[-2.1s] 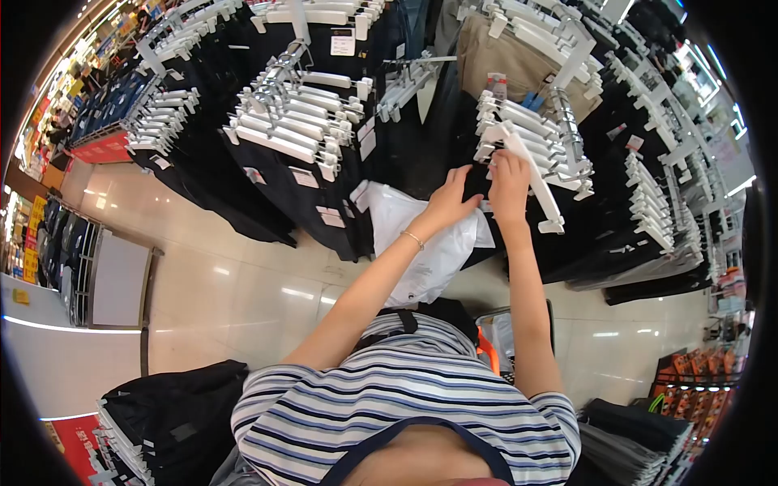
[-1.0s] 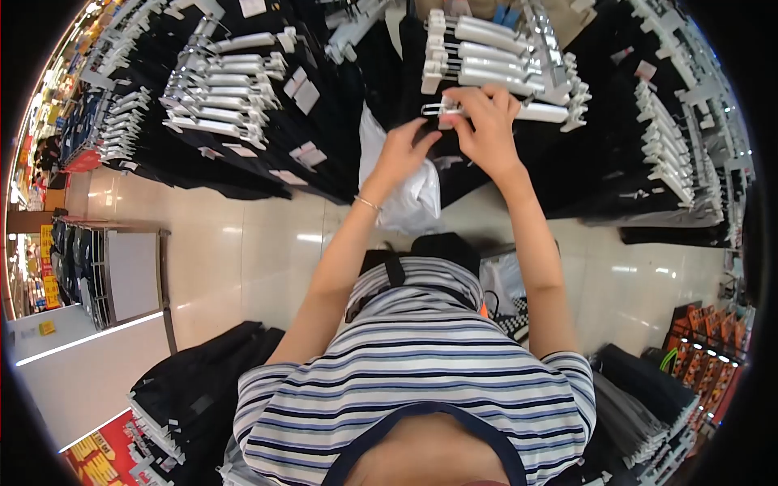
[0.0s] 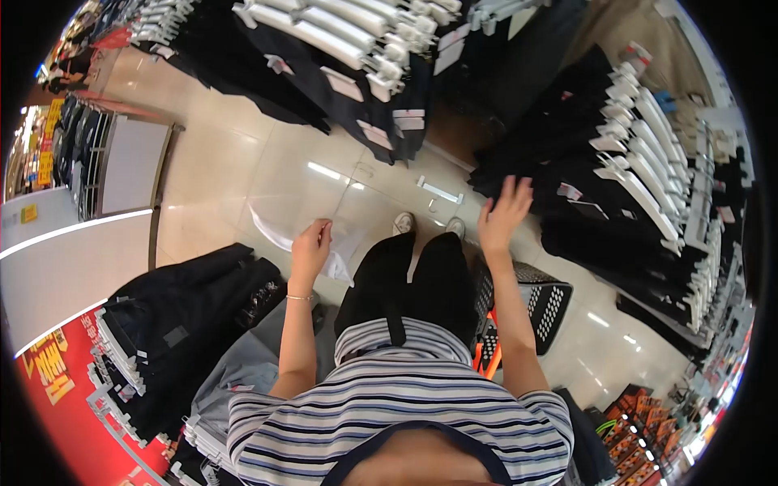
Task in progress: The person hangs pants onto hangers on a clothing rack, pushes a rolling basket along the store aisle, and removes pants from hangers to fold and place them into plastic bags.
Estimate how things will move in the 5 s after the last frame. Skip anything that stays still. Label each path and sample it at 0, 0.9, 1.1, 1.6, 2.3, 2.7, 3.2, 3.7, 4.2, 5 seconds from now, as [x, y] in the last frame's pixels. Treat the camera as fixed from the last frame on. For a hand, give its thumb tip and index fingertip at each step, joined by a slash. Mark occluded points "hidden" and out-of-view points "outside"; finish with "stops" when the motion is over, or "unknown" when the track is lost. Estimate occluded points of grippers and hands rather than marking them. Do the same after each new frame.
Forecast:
translucent plastic bag: [310, 241] [310, 264] [317, 259] [325, 252] [322, 263] [400, 265] [558, 252] [567, 242] [546, 224] [547, 252]
white clip hanger: [440, 191] [425, 189] [426, 187] [411, 202] [361, 224] [542, 282] [644, 241] [645, 220] [629, 211] [626, 222]
left hand: [329, 226]/[329, 223] [323, 262]/[322, 261] [327, 263]/[327, 261] [335, 257]/[335, 254] [317, 247]/[308, 236] [478, 272]/[478, 244] [617, 215]/[622, 189] [599, 185]/[601, 146] [584, 157]/[578, 144] [599, 175]/[595, 168]
right hand: [491, 199]/[512, 177] [420, 196]/[429, 186] [417, 193]/[425, 180] [402, 204]/[406, 197] [425, 203]/[409, 199] [596, 314]/[584, 288] [669, 280]/[660, 249] [656, 265]/[656, 255] [657, 259]/[660, 247] [658, 258]/[657, 252]

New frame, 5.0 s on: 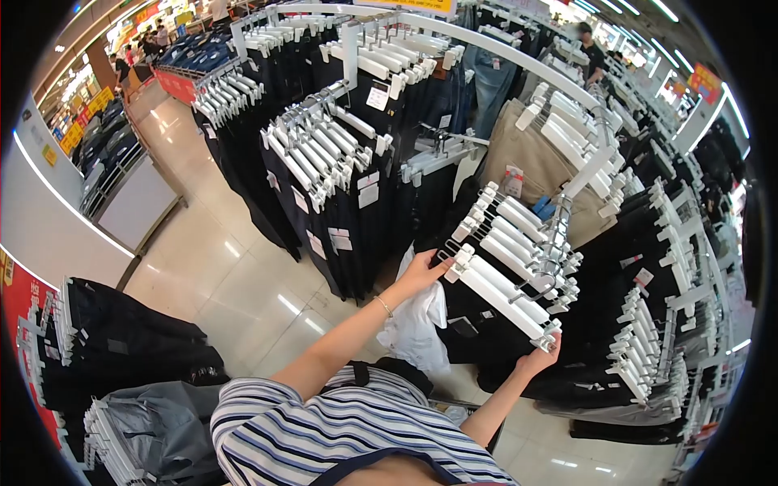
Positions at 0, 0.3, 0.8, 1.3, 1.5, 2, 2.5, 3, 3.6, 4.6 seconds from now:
translucent plastic bag: [416, 322] [412, 313] [406, 309] [394, 283] [397, 283] [382, 295] [327, 309] [241, 299] [229, 372] [229, 388]
black pants: [480, 328] [482, 337] [445, 334] [444, 342] [438, 347] [431, 354] [405, 342] [348, 351] [326, 398] [336, 398]
white clip hanger: [501, 304] [504, 309] [502, 311] [504, 312] [503, 314] [495, 303] [498, 287] stops
left hand: [453, 260]/[454, 259] [456, 269]/[456, 268] [453, 289]/[457, 275] [459, 290]/[458, 276] [462, 290]/[457, 278] [446, 283]/[458, 255] [363, 331]/[352, 326] [255, 329]/[263, 322] [231, 398]/[233, 398] [256, 425]/[267, 395]
right hand: [552, 334]/[551, 330] [544, 351]/[533, 342] [446, 307]/[457, 302] [456, 316]/[462, 309] [445, 325]/[451, 326] [431, 355]/[440, 359] [419, 331]/[422, 335] [430, 315]/[415, 323] [367, 427]/[362, 410] [383, 439]/[378, 417]

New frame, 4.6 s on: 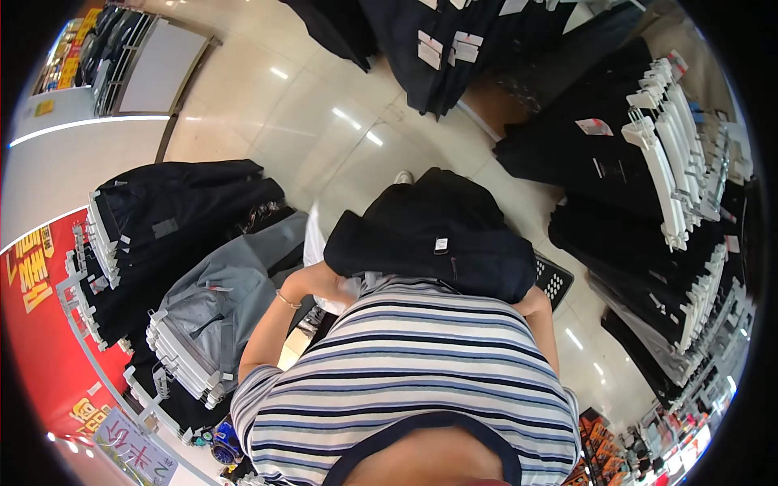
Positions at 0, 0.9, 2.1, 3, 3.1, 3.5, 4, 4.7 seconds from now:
translucent plastic bag: [319, 255] [352, 253] [358, 220] [354, 232] [356, 254] [354, 238] [359, 195] [364, 202]
black pants: [432, 241] [461, 220] [464, 209] [463, 226] [461, 219] [455, 222] [459, 228] [470, 205]
left hand: [357, 301]/[370, 258] [389, 238]/[381, 204] [404, 220]/[412, 204] [397, 240]/[398, 217] [401, 216]/[399, 215] [402, 221]/[392, 203] [394, 251]/[408, 213] [398, 204]/[395, 188]
right hand: [498, 311]/[494, 280] [509, 274]/[516, 238] [502, 234]/[505, 222] [521, 250]/[515, 232] [517, 234]/[514, 226] [513, 250]/[491, 231] [518, 281]/[515, 236] [535, 234]/[533, 225]

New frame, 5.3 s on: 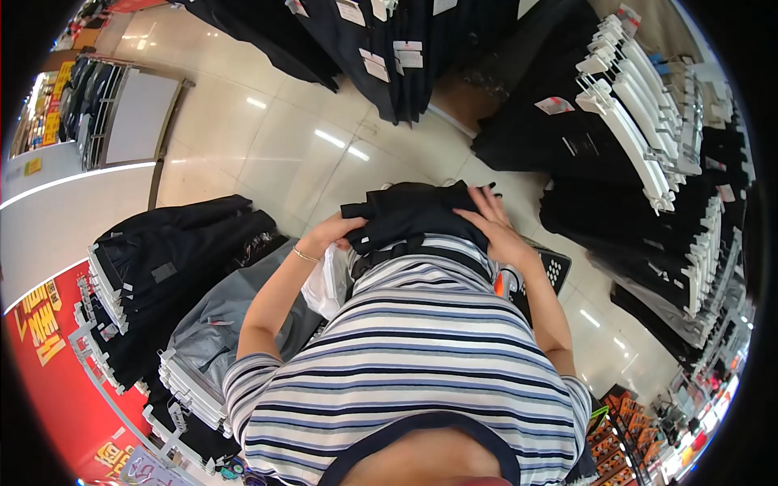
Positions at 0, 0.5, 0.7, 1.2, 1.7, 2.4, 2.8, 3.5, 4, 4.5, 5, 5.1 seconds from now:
translucent plastic bag: [327, 277] [326, 268] [329, 244] [346, 210] [354, 186] [367, 179] [365, 168] [382, 157] [441, 102] [485, 141] [435, 121] [426, 126]
black pants: [419, 216] [407, 204] [420, 192] [457, 172] [448, 165] [455, 157] [451, 166] [515, 189] [462, 190] [437, 203] [450, 202] [448, 204]
left hand: [365, 221]/[367, 226] [364, 180]/[348, 198] [355, 146]/[368, 172] [412, 168]/[423, 159] [427, 200]/[439, 163] [422, 189]/[427, 144] [448, 182]/[449, 156] [411, 125]/[408, 106] [417, 127]/[436, 120] [466, 160]/[465, 144] [404, 106]/[395, 106] [408, 110]/[394, 110]
right hand: [491, 235]/[464, 208] [432, 220]/[417, 195] [440, 203]/[432, 183] [494, 175]/[476, 166] [492, 162]/[488, 137] [488, 187]/[500, 152] [462, 188]/[482, 156] [494, 177]/[509, 138] [478, 180]/[490, 134] [469, 199]/[465, 157] [481, 234]/[474, 184] [481, 232]/[473, 181]

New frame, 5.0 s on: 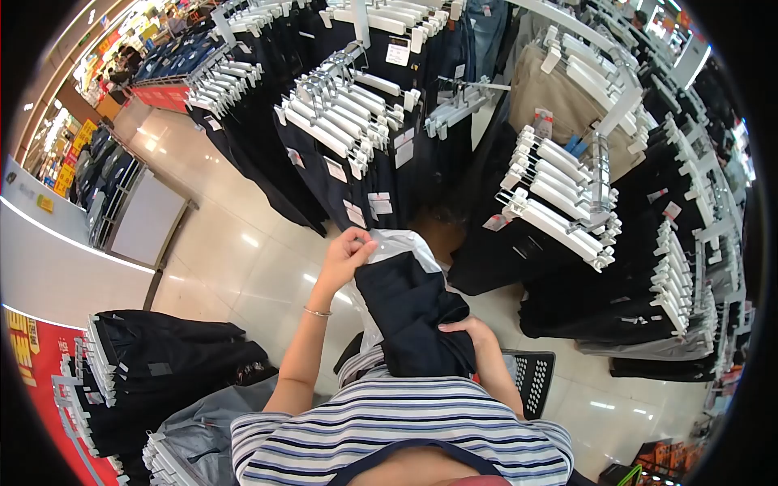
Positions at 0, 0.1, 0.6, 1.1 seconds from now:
translucent plastic bag: [396, 253] [390, 257] [379, 274] [394, 268]
black pants: [416, 313] [415, 315] [419, 317] [420, 290]
left hand: [374, 244]/[368, 245] [376, 247]/[367, 247] [445, 311]/[439, 307] [435, 317]/[438, 312]
right hand: [442, 332]/[434, 298] [441, 330]/[433, 297] [427, 290]/[422, 267] [441, 267]/[431, 264]

